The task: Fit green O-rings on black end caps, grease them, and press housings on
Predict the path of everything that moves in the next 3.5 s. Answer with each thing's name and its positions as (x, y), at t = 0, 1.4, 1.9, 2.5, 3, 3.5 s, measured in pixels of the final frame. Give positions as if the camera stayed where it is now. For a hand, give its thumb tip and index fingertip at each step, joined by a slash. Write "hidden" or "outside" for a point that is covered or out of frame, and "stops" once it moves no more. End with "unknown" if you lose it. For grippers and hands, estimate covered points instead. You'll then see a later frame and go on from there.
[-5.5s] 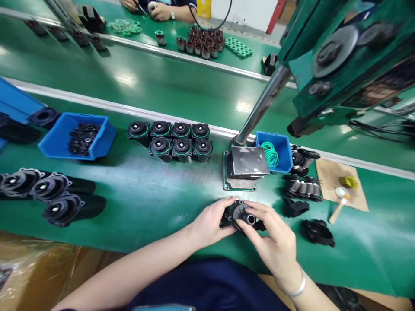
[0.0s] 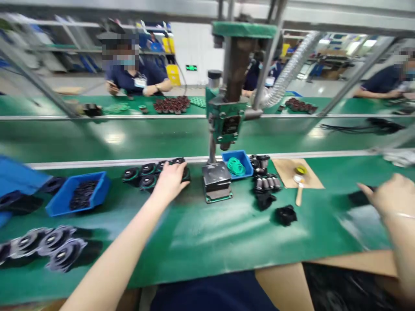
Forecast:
black cylindrical end cap with green O-ring: (184, 174) (222, 221) (221, 222) (221, 221) (213, 225) (213, 225)
black plastic housing with spout: (285, 215) (250, 242) (242, 214) (246, 212) (224, 217) (223, 218)
left hand: (189, 180)/(188, 165) (226, 235)/(218, 210) (224, 235)/(217, 211) stops
right hand: (362, 170)/(369, 164) (245, 247)/(245, 234) (240, 216)/(239, 211) (246, 213)/(243, 208) (218, 221)/(220, 213) (217, 223)/(217, 214)

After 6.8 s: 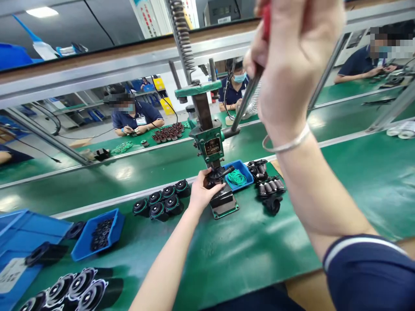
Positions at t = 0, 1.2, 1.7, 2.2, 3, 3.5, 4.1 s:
black cylindrical end cap with green O-ring: (213, 182) hidden (382, 182) hidden hidden hidden hidden
black cylindrical end cap with green O-ring: (172, 205) (172, 205) (175, 202) (200, 233) (231, 233) (226, 236) (224, 239)
black plastic housing with spout: (217, 175) hidden (401, 177) hidden hidden hidden hidden
black plastic housing with spout: (272, 205) (272, 205) (272, 203) (283, 227) (265, 229) (243, 227) (234, 230)
left hand: (224, 184)/(212, 171) (179, 212)/(163, 194) (177, 206)/(172, 194) (205, 241)/(199, 220) (236, 248)/(224, 224) stops

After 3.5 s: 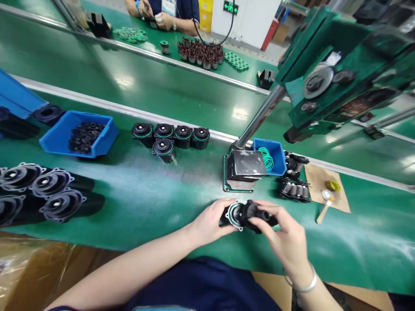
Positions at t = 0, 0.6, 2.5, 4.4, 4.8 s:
black cylindrical end cap with green O-ring: (232, 215) (228, 217) (257, 154) (256, 153) (278, 224)
black plastic housing with spout: (253, 216) (243, 214) (265, 150) (268, 148) (294, 222)
left hand: (239, 230)/(237, 204) (236, 230)/(236, 203) (267, 167)/(266, 141) (265, 168)/(267, 139) (274, 231)/(290, 204)
right hand: (253, 217)/(260, 211) (236, 220)/(242, 210) unknown

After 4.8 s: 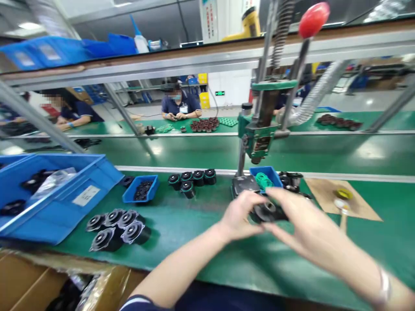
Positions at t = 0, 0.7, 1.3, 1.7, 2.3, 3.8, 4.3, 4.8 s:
black cylindrical end cap with green O-ring: (261, 214) (360, 227) outside hidden hidden hidden hidden hidden
black cylindrical end cap with green O-ring: (188, 189) (186, 186) (233, 223) stops
black plastic housing with spout: (269, 210) (379, 226) outside hidden hidden hidden hidden hidden
bunch of black plastic housings: hidden hidden hidden hidden hidden hidden outside (327, 239)
left hand: (266, 224)/(265, 200) (195, 189)/(178, 174) (244, 239)/(235, 203) unknown

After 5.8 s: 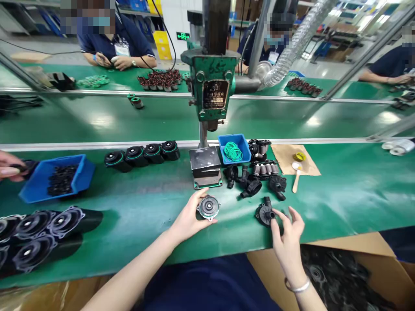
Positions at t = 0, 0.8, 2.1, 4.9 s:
black cylindrical end cap with green O-ring: (208, 207) (211, 209) (205, 214) (205, 155)
black plastic housing with spout: (265, 213) (231, 205) (210, 206) (212, 145)
press lever with red knob: (259, 36) hidden hidden (294, 6)
left hand: (215, 220)/(208, 189) (215, 221)/(207, 198) (212, 221)/(207, 196) (216, 158)/(206, 136)
right hand: (275, 222)/(273, 212) (233, 207)/(237, 203) (207, 209)/(212, 207) unknown

